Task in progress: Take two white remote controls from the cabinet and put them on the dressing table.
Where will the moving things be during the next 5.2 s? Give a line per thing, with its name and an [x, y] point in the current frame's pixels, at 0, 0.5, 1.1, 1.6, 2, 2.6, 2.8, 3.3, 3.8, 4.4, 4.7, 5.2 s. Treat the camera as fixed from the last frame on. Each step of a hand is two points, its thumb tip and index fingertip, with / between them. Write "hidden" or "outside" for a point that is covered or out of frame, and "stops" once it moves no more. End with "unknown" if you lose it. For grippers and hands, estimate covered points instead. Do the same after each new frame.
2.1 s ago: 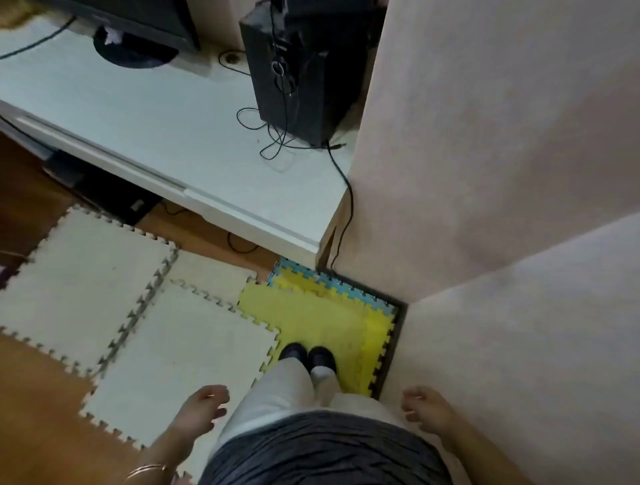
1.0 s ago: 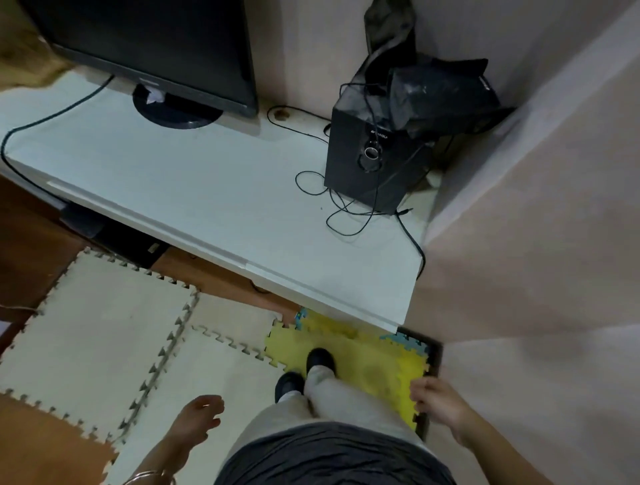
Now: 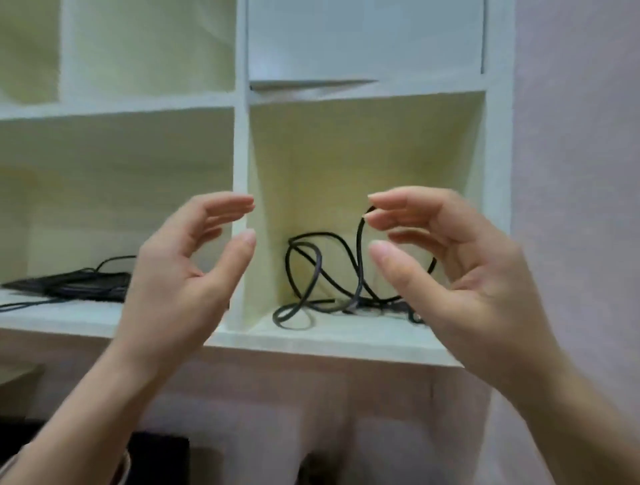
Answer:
white cabinet door with metal handle: [365, 40] outside outside outside outside outside outside outside stops
white remote with red face: hidden hidden hidden hidden [339, 77] [339, 77] [339, 77] [339, 77] [300, 78] [284, 70] [288, 32] outside
white remote with red face: hidden hidden hidden [379, 91] [379, 91] [379, 91] [379, 91] [379, 91] [379, 91] [387, 84] [395, 81] [381, 85]
left hand: [259, 231]/[266, 200] [265, 47]/[248, 19] outside outside outside outside [317, 28]/[327, 31] [339, 60]/[343, 69] [352, 50]/[321, 89] [322, 92]/[307, 95] [309, 34]/[306, 53] [251, 8]/[252, 5]
right hand: [370, 250]/[363, 202] [293, 26]/outside outside outside outside outside outside [389, 36]/[379, 29] [388, 61]/[384, 81] [379, 42]/[380, 67] [376, 60]/[390, 74] [348, 101]/[363, 102]

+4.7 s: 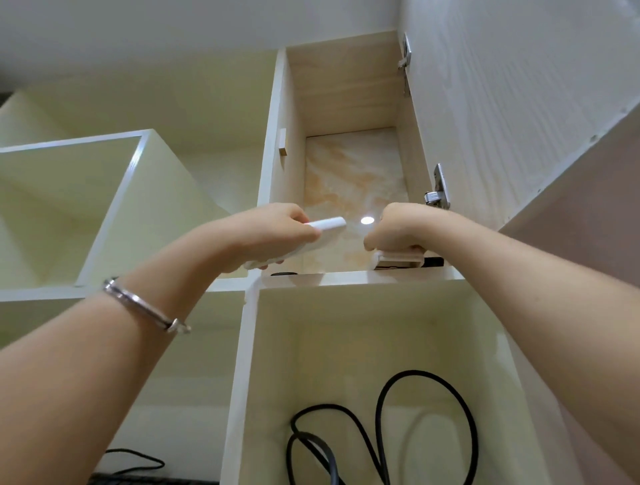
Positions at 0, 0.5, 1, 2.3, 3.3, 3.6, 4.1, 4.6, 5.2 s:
white remote with red face: [302, 238] [253, 216] [184, 226] hidden hidden hidden hidden hidden hidden
white remote with red face: [397, 259] [384, 262] [354, 197] hidden hidden hidden hidden hidden hidden
left hand: [317, 227]/[314, 237] [268, 212]/[268, 206] [218, 219]/[226, 229] unknown
right hand: [376, 240]/[391, 253] [353, 271]/[369, 275] [332, 191]/[336, 201] unknown

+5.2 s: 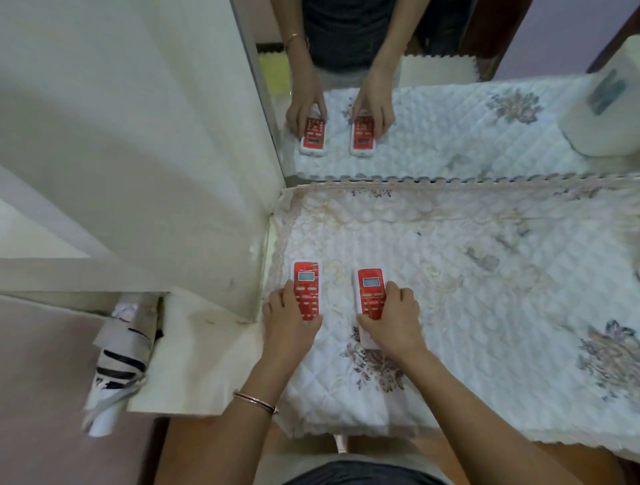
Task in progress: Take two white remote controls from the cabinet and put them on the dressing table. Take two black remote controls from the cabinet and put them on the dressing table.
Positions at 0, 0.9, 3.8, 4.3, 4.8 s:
white remote with red face: [371, 302] [356, 303] hidden hidden hidden
left hand: [319, 312]/[286, 277] [330, 321]/[308, 278] unknown
right hand: [358, 313]/[386, 283] [349, 314]/[371, 286] unknown

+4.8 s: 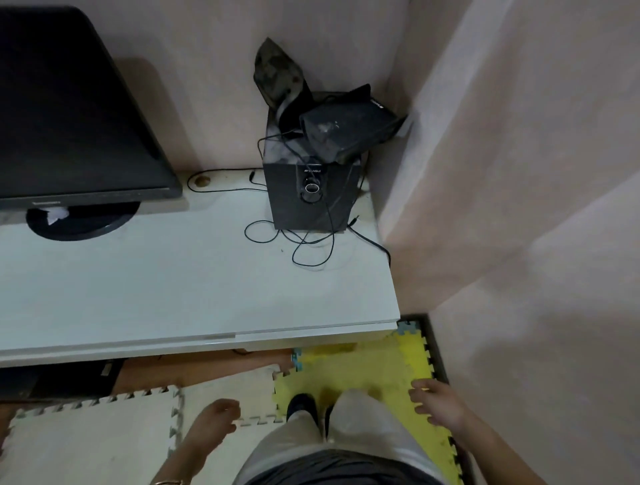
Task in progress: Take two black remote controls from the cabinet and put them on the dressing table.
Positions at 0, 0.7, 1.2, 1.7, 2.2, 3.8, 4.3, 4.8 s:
right hand: [410, 393]/[410, 390] outside unknown

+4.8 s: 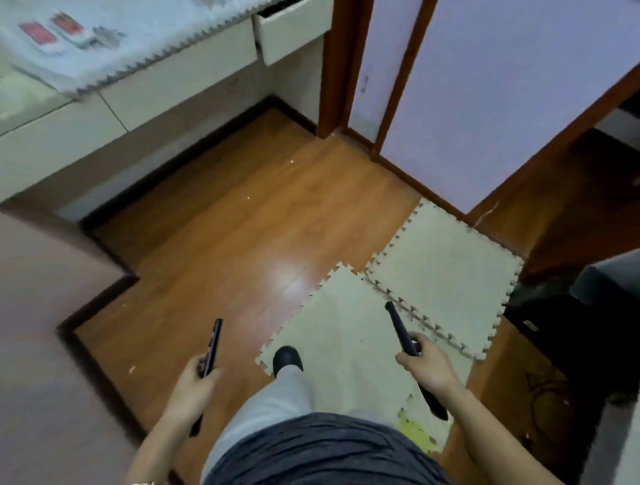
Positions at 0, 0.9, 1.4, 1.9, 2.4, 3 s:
black remote with colored buttons: [207, 370] [133, 186] [117, 120] [73, 4] [97, 7] [98, 13]
rounded black remote: [414, 358] [288, 146] [242, 80] outside [134, 1] [131, 10]
left hand: [218, 366]/[210, 356] [145, 184]/[145, 185] [128, 118]/[122, 119] [85, 4]/outside [105, 9]/[84, 7] [108, 13]/[90, 15]
right hand: [397, 354]/[399, 334] [278, 149]/[279, 150] [231, 82]/[237, 83] outside [123, 1]/outside [118, 6]/[129, 2]

